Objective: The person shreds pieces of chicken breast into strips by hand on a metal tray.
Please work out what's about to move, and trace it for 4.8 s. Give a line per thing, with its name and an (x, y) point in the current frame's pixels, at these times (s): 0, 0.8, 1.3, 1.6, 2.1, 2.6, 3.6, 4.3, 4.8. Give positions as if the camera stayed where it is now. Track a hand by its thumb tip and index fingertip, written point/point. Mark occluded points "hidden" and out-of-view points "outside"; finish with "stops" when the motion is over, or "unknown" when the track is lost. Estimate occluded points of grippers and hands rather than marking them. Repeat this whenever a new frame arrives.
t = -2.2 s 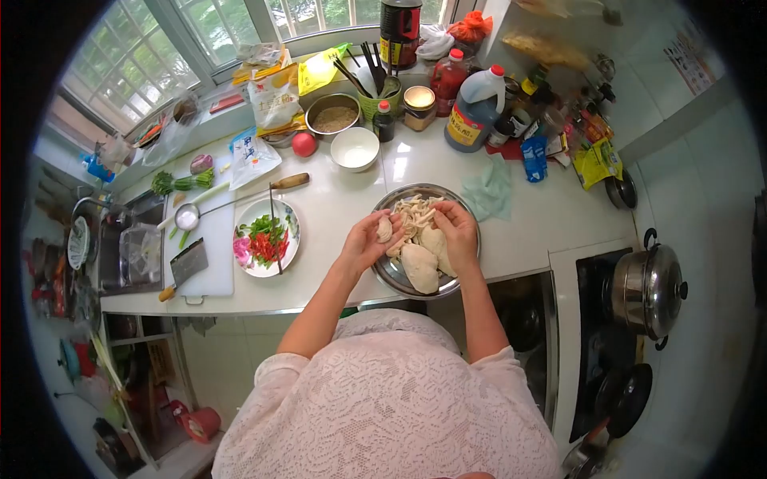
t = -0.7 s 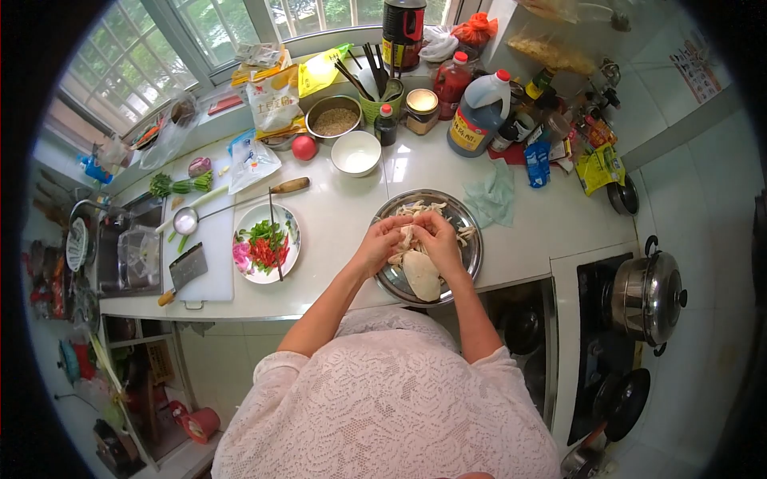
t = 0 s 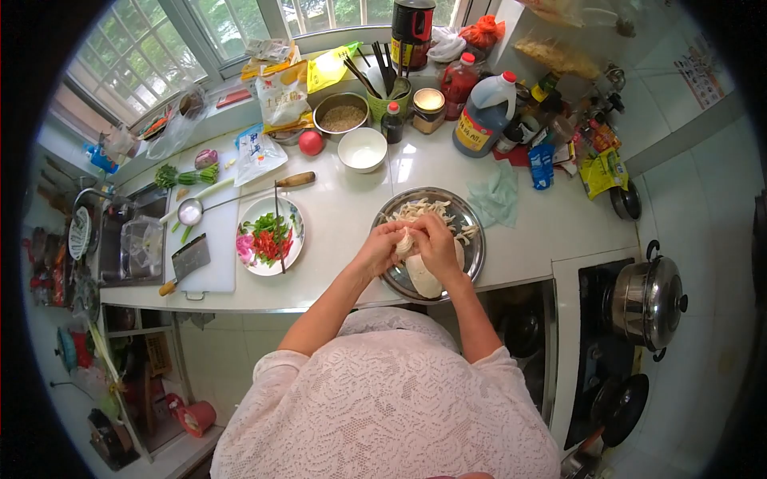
small piece of cooked chicken breast: (405, 243) (396, 232) (418, 232) (418, 228) (414, 232) (416, 233) (406, 232) (418, 227) (416, 225)
right hand: (414, 231)/(419, 229) (440, 214)/(442, 215) (430, 217)/(430, 218) (423, 230)/(423, 228) (424, 228)/(424, 226) (429, 226)/(424, 226) (442, 226)/(443, 223) (425, 233)/(427, 231) (422, 233)/(424, 231)

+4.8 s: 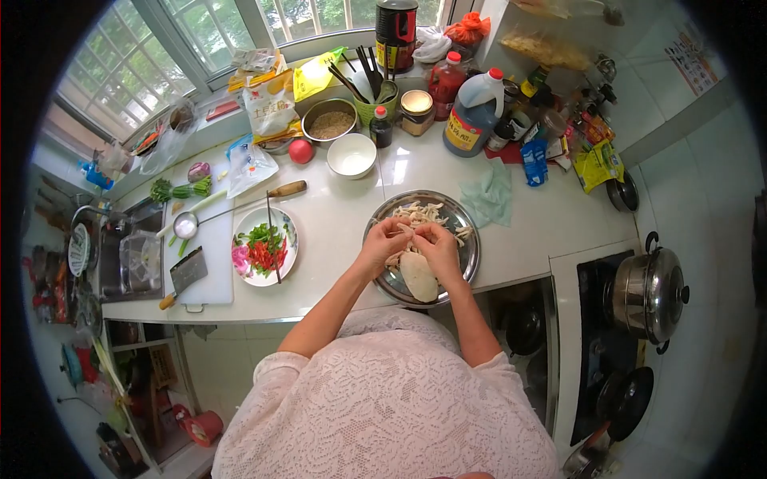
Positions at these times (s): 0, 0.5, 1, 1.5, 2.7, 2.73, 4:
left hand: (407, 236)/(410, 226) (411, 240)/(410, 238) (411, 240)/(409, 240) (399, 232)/(401, 230) (415, 226)/(415, 227) (416, 228)/(416, 228) (358, 235)/(360, 232)
right hand: (414, 238)/(415, 236) (427, 233)/(427, 230) (421, 240)/(422, 238) (440, 231)/(438, 232) (439, 234)/(441, 231) (436, 234)/(437, 230) (378, 245)/(383, 238)

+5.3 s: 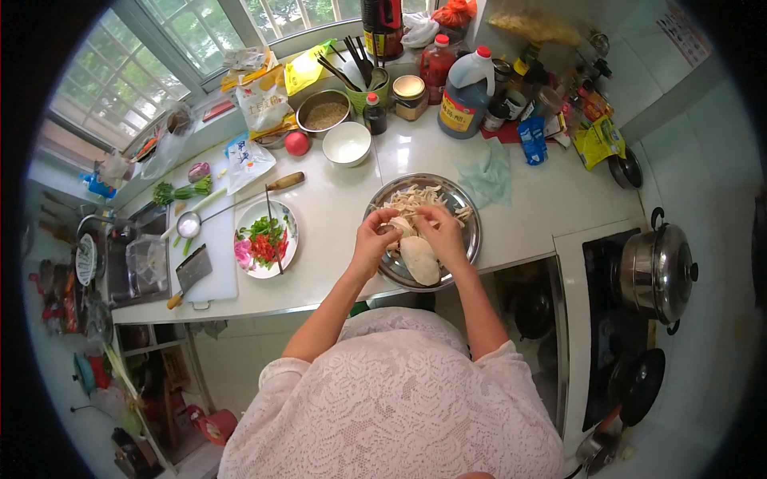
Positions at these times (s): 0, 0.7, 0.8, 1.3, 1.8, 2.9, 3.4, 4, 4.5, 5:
chunk of cooked chicken breast: (401, 225) (407, 227) (407, 228) (399, 228) (396, 225) (396, 240) (378, 222) (395, 226) (378, 216) (406, 221)
left hand: (401, 229)/(397, 214) (407, 234)/(406, 226) (406, 234)/(406, 225) (385, 218)/(398, 212) (384, 216)/(395, 211) (390, 224)/(395, 229) (367, 205)/(381, 205) (408, 231)/(404, 222) (382, 216)/(383, 209) (393, 209)/(411, 211)
right hand: (424, 215)/(425, 209) (415, 233)/(417, 229) (414, 233)/(416, 229) (434, 219)/(430, 220) (428, 211)/(428, 209) (399, 232)/(404, 230) (436, 204)/(434, 205) (412, 223)/(415, 216) (447, 203)/(442, 202) (406, 225)/(409, 220)

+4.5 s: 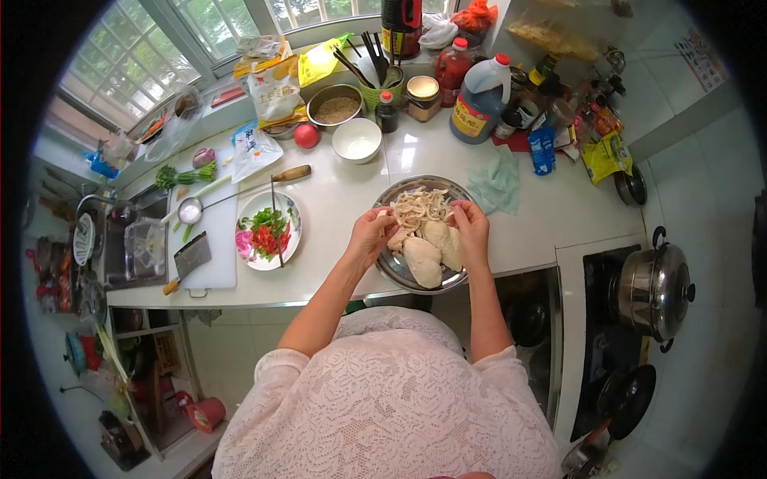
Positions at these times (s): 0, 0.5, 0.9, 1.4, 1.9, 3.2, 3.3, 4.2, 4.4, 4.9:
chunk of cooked chicken breast: (385, 216) (413, 222) (414, 227) (405, 223) (414, 228) (405, 227) (408, 227) (412, 230) (412, 231) (407, 223)
left hand: (389, 216)/(390, 209) (401, 210)/(419, 213) (412, 231)/(412, 222) (403, 225)/(401, 220) (411, 228)/(411, 228) (393, 212)/(417, 220) (394, 213)/(417, 221) (412, 238)/(410, 226) (411, 236)/(409, 231) (403, 227)/(406, 221)
right hand: (456, 208)/(450, 207) (413, 226)/(416, 222) (421, 231)/(421, 225) (439, 221)/(434, 223) (412, 229)/(417, 229) (430, 226)/(427, 222) (425, 230)/(422, 226) (418, 235)/(419, 232) (419, 235)/(419, 230) (429, 225)/(423, 226)

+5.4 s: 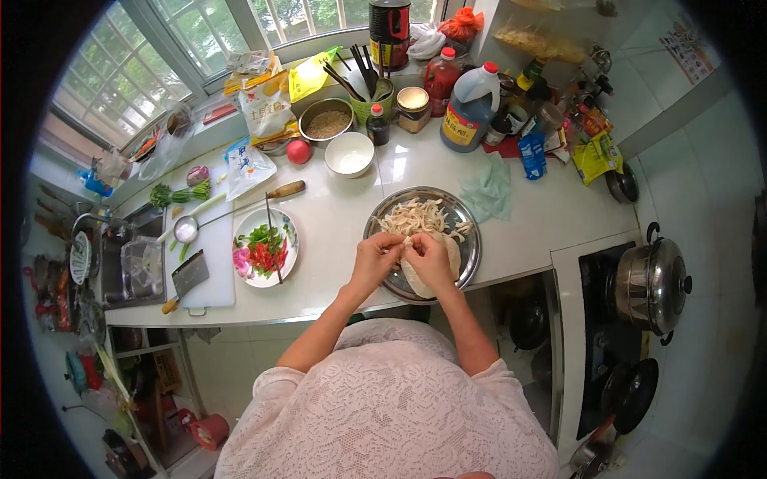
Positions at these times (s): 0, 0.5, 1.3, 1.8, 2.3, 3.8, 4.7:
chunk of cooked chicken breast: (406, 242) (396, 238) (400, 243) (403, 243) (409, 241) (395, 236) (387, 229)
left hand: (401, 245)/(401, 240) (388, 228)/(402, 227) (391, 232)/(403, 231) (395, 231)/(407, 231) (407, 241)/(411, 240) (388, 229)/(390, 231) (381, 227)/(379, 224)
right hand: (407, 249)/(408, 247) (437, 223)/(430, 220) (428, 235)/(422, 233) (418, 243)/(421, 239) (413, 242)/(417, 240) (442, 223)/(439, 223) (435, 221)/(434, 222)

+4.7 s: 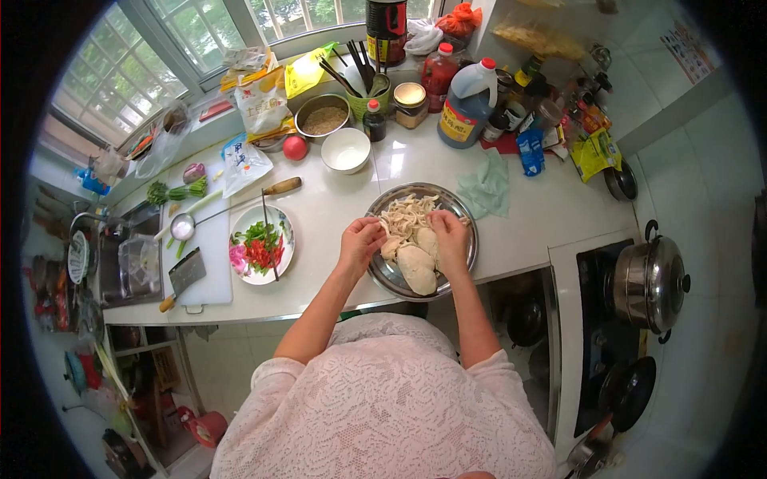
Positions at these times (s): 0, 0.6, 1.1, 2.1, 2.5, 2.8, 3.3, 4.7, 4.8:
chunk of cooked chicken breast: (383, 225) (403, 234) (389, 218) hidden hidden hidden hidden hidden hidden
left hand: (377, 224)/(375, 220) (402, 237)/(399, 228) (390, 219)/(392, 215) (387, 248)/(388, 242) (400, 242)/(401, 238) (399, 237)/(399, 236) (393, 257)/(392, 236) (393, 241)/(397, 235) (401, 243)/(404, 238)
right hand: (432, 217)/(430, 219) (409, 236)/(407, 233) (443, 220)/(442, 217) (417, 224)/(419, 224) (407, 237)/(409, 237) (431, 236)/(433, 237) (442, 225)/(444, 220) (410, 234)/(415, 233) (401, 238)/(405, 237)

